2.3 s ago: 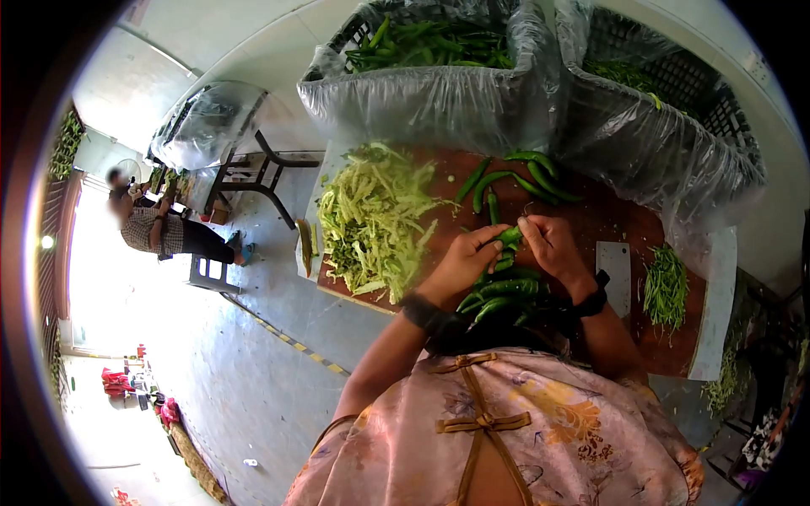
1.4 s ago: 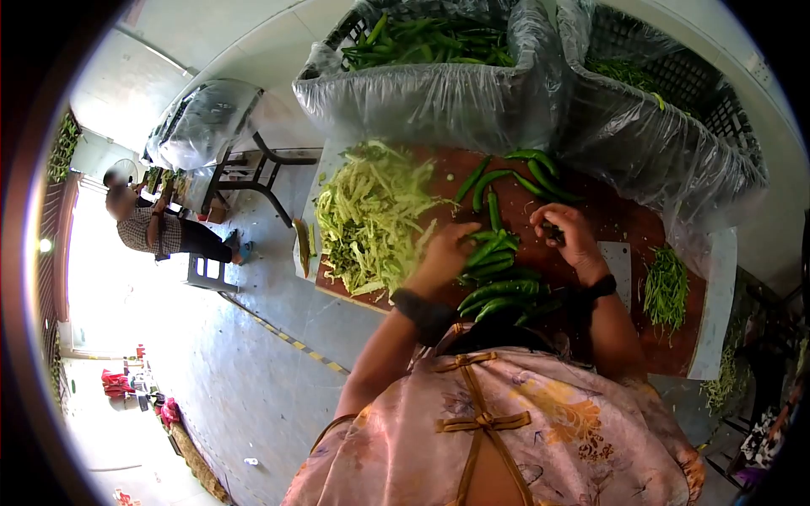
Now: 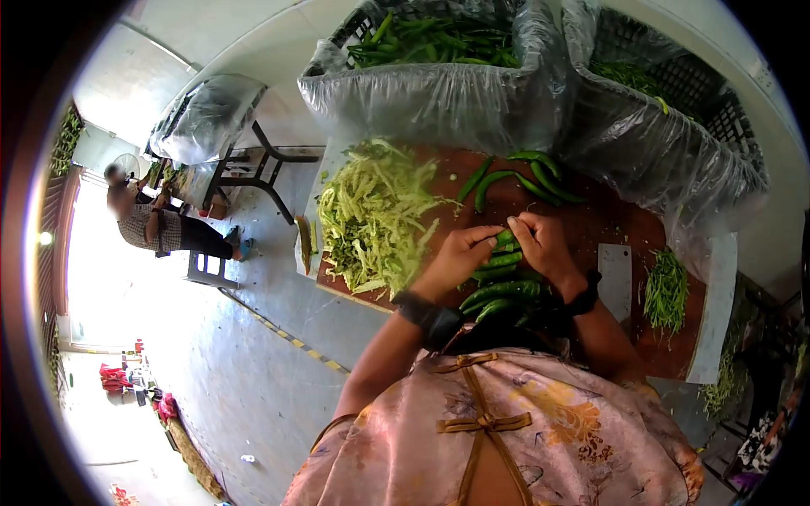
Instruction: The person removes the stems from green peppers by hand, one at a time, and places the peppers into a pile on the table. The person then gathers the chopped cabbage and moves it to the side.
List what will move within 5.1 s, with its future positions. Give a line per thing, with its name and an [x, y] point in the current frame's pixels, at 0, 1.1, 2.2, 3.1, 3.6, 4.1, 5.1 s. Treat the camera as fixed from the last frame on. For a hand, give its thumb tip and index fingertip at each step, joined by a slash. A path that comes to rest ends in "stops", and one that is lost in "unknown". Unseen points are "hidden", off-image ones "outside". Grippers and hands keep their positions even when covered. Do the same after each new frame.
green pepper: [533, 188] [533, 188] [512, 201] [499, 246] [495, 247] [494, 242] [493, 251]
left hand: [492, 239]/[501, 226] [496, 240]/[505, 228] [482, 249]/[487, 231] [505, 248]/[506, 236] [502, 249]/[503, 233] [497, 246]/[499, 231] [494, 255]/[503, 241]
right hand: [511, 218]/[524, 235] [517, 214]/[518, 236] [537, 218]/[540, 213] [516, 225]/[521, 246] [513, 234]/[518, 252] [521, 231]/[523, 249] [518, 250]/[522, 260]

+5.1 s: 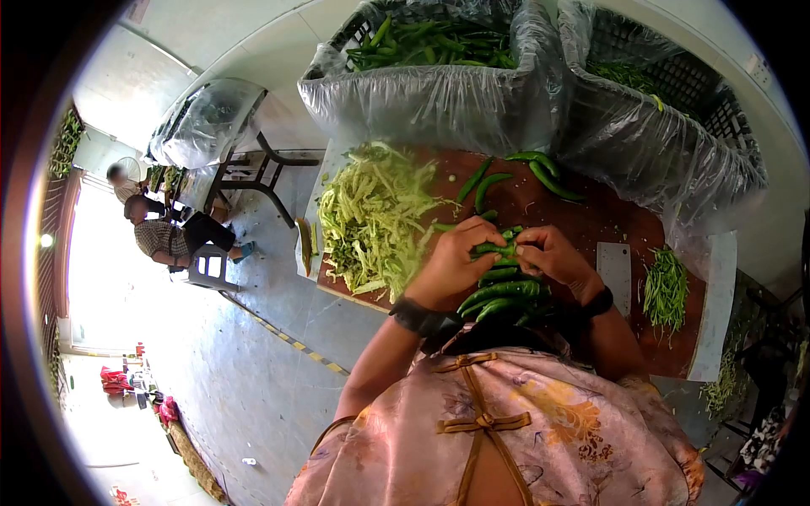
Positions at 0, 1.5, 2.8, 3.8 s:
green pepper: [491, 249] [489, 228] hidden hidden
green pepper: [551, 185] [526, 190] [497, 231] [465, 222]
left hand: [492, 254]/[501, 239] [485, 216]/[480, 201] [494, 234]/[504, 214] [463, 236]/[463, 220]
right hand: [516, 248]/[520, 258] [532, 219]/[539, 205] [521, 201]/[517, 226] [466, 157]/[460, 162]

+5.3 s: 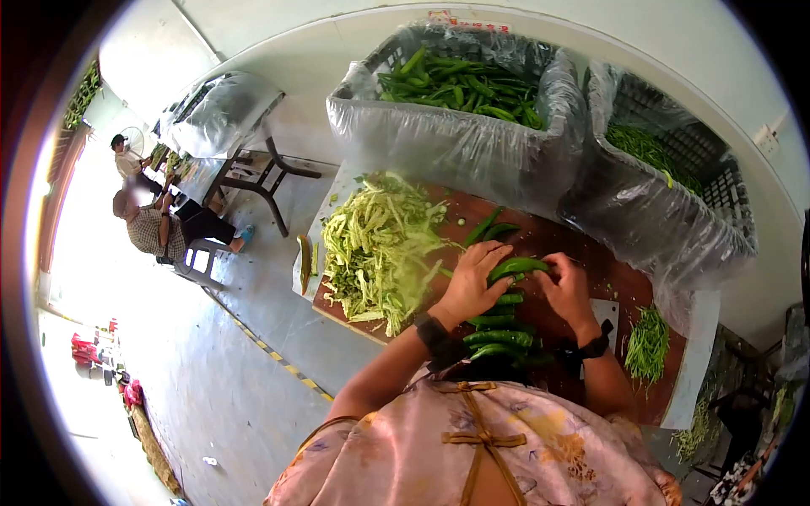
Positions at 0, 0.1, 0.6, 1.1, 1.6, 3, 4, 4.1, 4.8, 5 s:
green pepper: [515, 266] [513, 274] [501, 295] [501, 311] [504, 303] [502, 306] [506, 318] [506, 321] [493, 311] [493, 311]
left hand: [507, 275]/[509, 246] [513, 283]/[516, 253] [504, 305]/[510, 282] [503, 319]/[514, 299] [504, 315]/[516, 294] [499, 314]/[510, 293] [499, 330]/[515, 321] [502, 331]/[519, 318] [484, 279]/[494, 270] [484, 259]/[494, 256]
right hand: [539, 269]/[544, 258] [527, 275]/[529, 265] [520, 285]/[515, 283] [524, 308]/[512, 301] [530, 293]/[517, 291] [521, 309]/[512, 300] [528, 317]/[517, 313] [531, 314]/[523, 319] [529, 296]/[526, 301] [534, 295]/[530, 299]

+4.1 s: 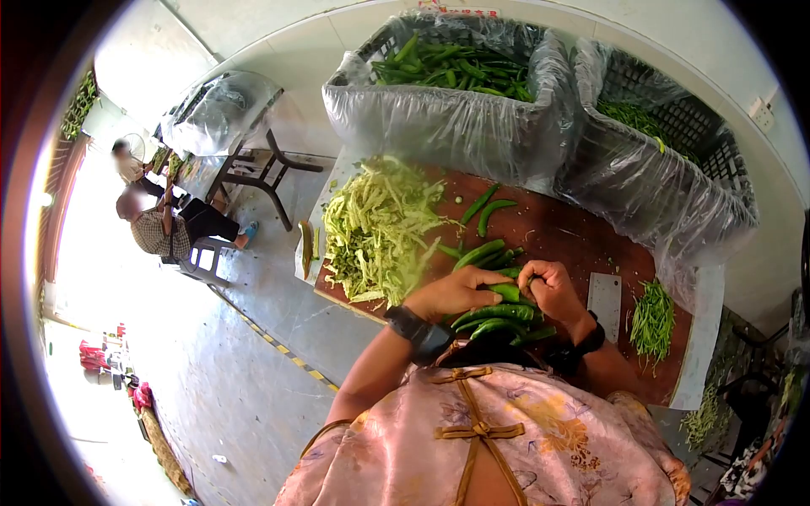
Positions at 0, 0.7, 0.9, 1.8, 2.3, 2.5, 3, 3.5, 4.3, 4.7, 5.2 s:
curved green pepper: [489, 209] [489, 209] [496, 204] [509, 259] [513, 273] [514, 276] [513, 268] [514, 258] [516, 267] [509, 258] [484, 237]
left hand: [499, 299]/[516, 287] [482, 253]/[492, 244] [481, 234]/[492, 230] [515, 261]/[510, 244] [518, 278]/[516, 263] [521, 281]/[520, 266] [524, 277]/[524, 260] [513, 262]/[515, 247] [513, 270]/[519, 255] [510, 268]/[511, 252] [468, 233]/[468, 224]
right hand: [528, 282]/[520, 287] [528, 268]/[524, 273] [533, 267]/[529, 271] [531, 254]/[524, 252] [524, 271]/[520, 266] [527, 272]/[521, 269] [529, 260]/[526, 260] [522, 263]/[520, 249] [538, 263]/[528, 260] [547, 248]/[533, 253] [550, 247]/[542, 269]

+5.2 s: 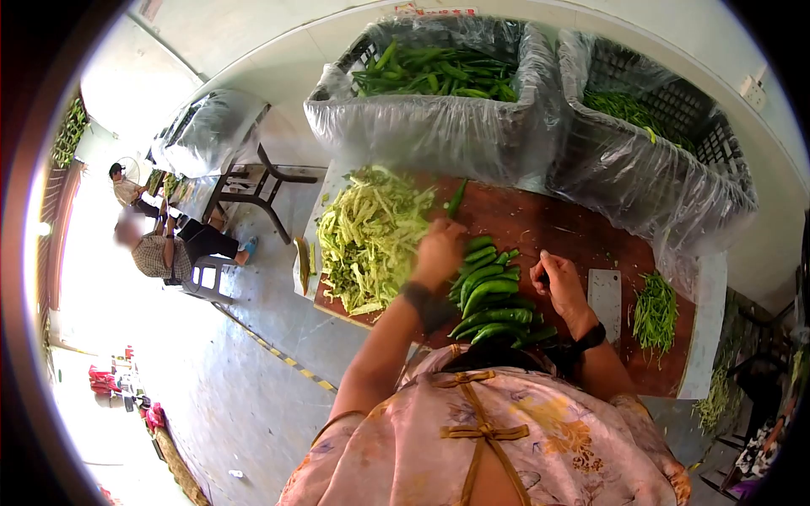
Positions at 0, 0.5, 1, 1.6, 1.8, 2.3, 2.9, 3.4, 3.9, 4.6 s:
straight green pepper: [456, 200] [458, 213] [485, 246] [468, 250] [468, 250] [468, 250] [468, 250] hidden hidden hidden
small green pepper: hidden hidden hidden [498, 271] [499, 269] [499, 278] [504, 282] [488, 278] [448, 258] [193, 306]
left hand: [461, 239]/[461, 230] [463, 233]/[468, 221] [485, 250]/[491, 231] [501, 272]/[505, 247] [501, 274]/[503, 258] [507, 282]/[511, 277] [507, 287]/[511, 278] [495, 286]/[497, 273] [457, 266]/[461, 250] [195, 305]/[192, 301]
right hand: [543, 249]/[537, 272] [532, 258]/[530, 268] [514, 262]/[509, 257] [513, 266]/[511, 260] [515, 263]/[513, 260] [515, 270]/[516, 270] [519, 261]/[520, 285] [510, 254]/[507, 279] [477, 248]/[475, 266] [349, 215]/[353, 211]

